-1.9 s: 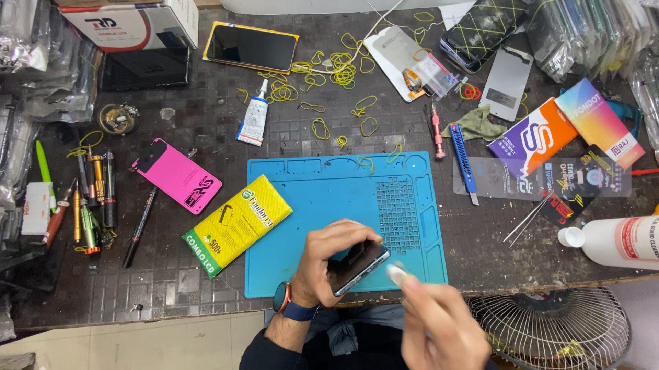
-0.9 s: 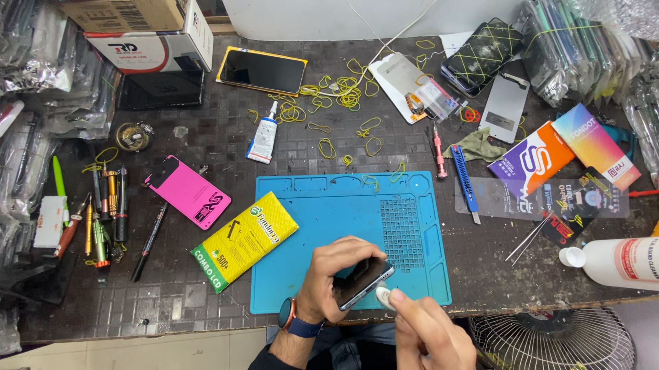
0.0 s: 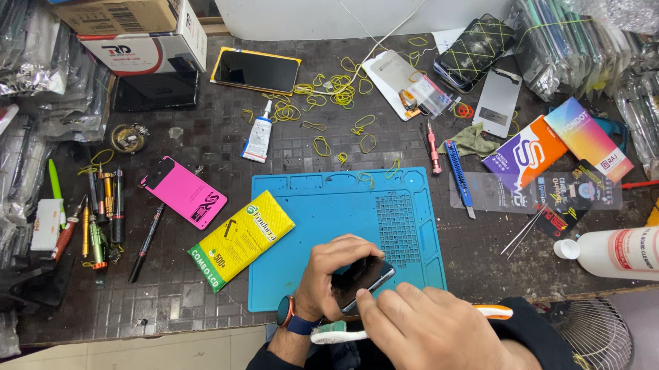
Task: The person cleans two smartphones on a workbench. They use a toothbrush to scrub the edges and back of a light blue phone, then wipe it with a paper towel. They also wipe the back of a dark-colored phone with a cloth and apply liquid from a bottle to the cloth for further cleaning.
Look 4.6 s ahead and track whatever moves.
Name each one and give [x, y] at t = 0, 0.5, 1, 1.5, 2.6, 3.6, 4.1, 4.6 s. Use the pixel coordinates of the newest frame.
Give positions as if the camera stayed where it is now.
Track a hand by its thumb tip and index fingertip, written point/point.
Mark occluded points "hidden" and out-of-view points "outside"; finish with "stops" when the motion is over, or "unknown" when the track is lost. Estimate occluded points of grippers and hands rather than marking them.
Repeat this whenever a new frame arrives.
orange and white toothbrush: [412, 323] [404, 320] [444, 281] [422, 300] [392, 296] [400, 292] [397, 300] [395, 300]
left hand: [364, 301]/[376, 255] [371, 290]/[377, 254] [358, 304]/[375, 253] [364, 298]/[376, 252] [365, 293]/[376, 253] [368, 295]/[377, 253] [364, 294]/[376, 253] [364, 291]/[376, 252]
right hand: [385, 325]/[373, 295] [370, 316]/[374, 295] [415, 277]/[421, 266] [411, 294]/[416, 249] [399, 310]/[382, 266] [398, 297]/[392, 260] [388, 301]/[387, 265] [387, 300]/[385, 266]

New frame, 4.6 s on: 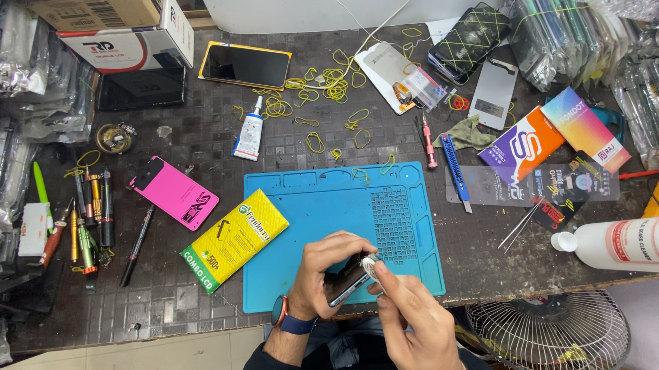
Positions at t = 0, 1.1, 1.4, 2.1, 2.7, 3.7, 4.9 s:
orange and white toothbrush: [391, 297] [392, 299] [394, 300] [394, 302] [391, 302] [393, 298] [446, 202]
metal tweezers: [521, 224] [521, 224] [521, 224] [521, 224] [521, 224] [521, 224] [528, 205]
right hand: [383, 297]/[380, 263] [383, 297]/[382, 264] [386, 297]/[385, 264] [386, 304]/[381, 265] [386, 303]/[377, 268] [393, 311]/[380, 272] [519, 224]/[533, 221]

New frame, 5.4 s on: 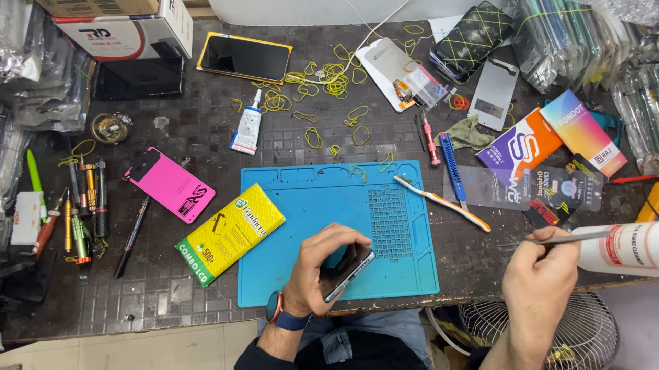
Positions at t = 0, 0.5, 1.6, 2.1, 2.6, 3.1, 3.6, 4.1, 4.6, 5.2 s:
light blue smartphone: [347, 271] [352, 273] [351, 272] [348, 271] [349, 271] [341, 264] [341, 263] [315, 242] [321, 244] [330, 253]
orange and white toothbrush: [443, 201] [443, 201] [443, 201] [443, 201] [443, 201] [443, 201] [442, 204] [440, 218] [376, 272] [388, 262]
metal tweezers: [561, 239] [451, 269] [417, 273] [359, 308] [456, 227] [495, 210] [501, 219] stops
left hand: [348, 276]/[364, 239] [348, 298]/[368, 245] [351, 291]/[365, 243] [353, 290]/[364, 244] [351, 293]/[366, 242] [327, 295]/[361, 236] [328, 296]/[361, 236] [268, 229]/[337, 214] [275, 216]/[343, 216] [289, 216]/[353, 222]
right hand: [537, 247]/[541, 240] [426, 280]/[432, 267] [385, 276]/[392, 265] [345, 328]/[344, 332] [451, 245]/[459, 232] [476, 222]/[495, 215] [432, 207]/[443, 191] [437, 213]/[443, 208] [367, 282]/[347, 258] [390, 274]/[358, 257]

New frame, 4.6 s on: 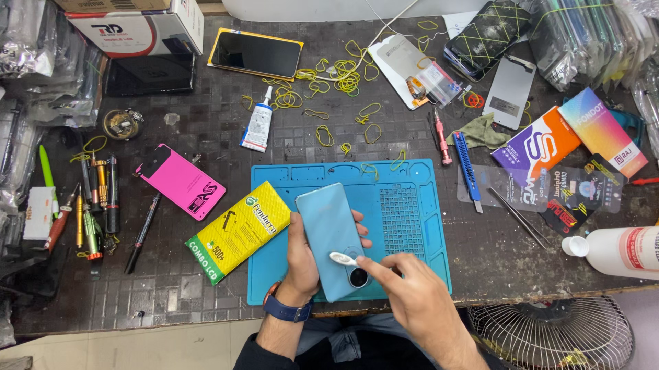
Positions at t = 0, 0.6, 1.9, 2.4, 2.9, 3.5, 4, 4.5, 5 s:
light blue smartphone: [333, 242] [341, 251] [333, 247] [338, 249] [340, 250] [344, 255] stops
orange and white toothbrush: [389, 271] [401, 261] [408, 296] [398, 269] [395, 268] [393, 267] [398, 266] [408, 251] [440, 222]
left hand: [287, 213]/[354, 213] [301, 213]/[364, 219] [287, 212]/[356, 217] [302, 215]/[356, 213] [305, 220]/[355, 215] [314, 226]/[356, 229] [306, 220]/[355, 218] [304, 221]/[360, 220] [308, 225]/[365, 216]
right hand: [379, 281]/[359, 256] [403, 273]/[370, 255] [413, 306]/[390, 278] [374, 269]/[374, 273] [371, 266]/[372, 274] [369, 275]/[376, 281] [373, 264]/[376, 277] [388, 250]/[387, 248] [437, 231]/[437, 210]

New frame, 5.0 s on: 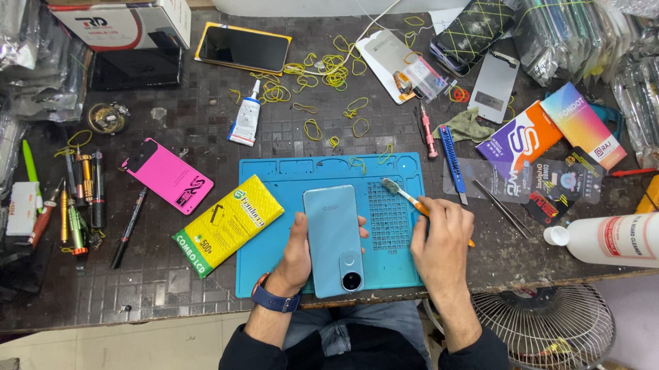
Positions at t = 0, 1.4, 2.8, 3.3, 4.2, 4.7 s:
light blue smartphone: [334, 241] [340, 253] [337, 253] stops
left hand: [296, 213]/[353, 206] [363, 203]/[381, 249] [362, 207]/[379, 247] [362, 211]/[378, 256] [360, 207]/[377, 250] [358, 204]/[379, 244]
right hand: [424, 220]/[424, 200] [388, 201]/[379, 204] [387, 215]/[381, 214] [386, 220]/[384, 221] [394, 213]/[391, 216] [387, 229]/[385, 225]

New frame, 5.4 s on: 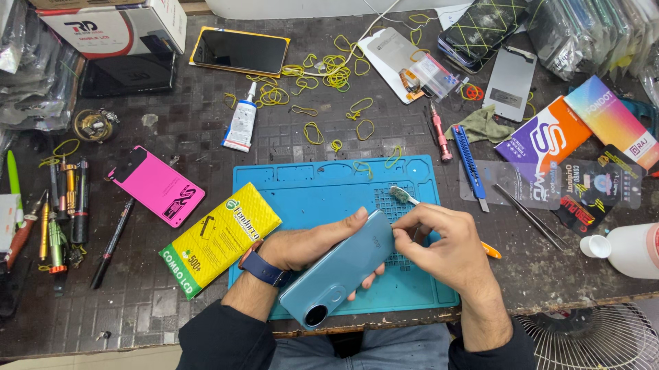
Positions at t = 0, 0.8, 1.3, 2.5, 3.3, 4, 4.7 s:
light blue smartphone: [338, 269] [337, 268] [337, 267] [335, 269] [336, 269] [341, 263] [344, 221]
left hand: [360, 209]/[384, 257] [360, 208]/[381, 264] [360, 205]/[381, 262] [360, 209]/[378, 264] [367, 222]/[374, 281] [356, 207]/[379, 272] [344, 177]/[347, 180]
right hand: [398, 236]/[399, 229] [397, 234]/[405, 229] [413, 225]/[418, 228] [396, 230]/[401, 224] [397, 234]/[396, 222] [388, 252]/[392, 229] [383, 264]/[376, 243]

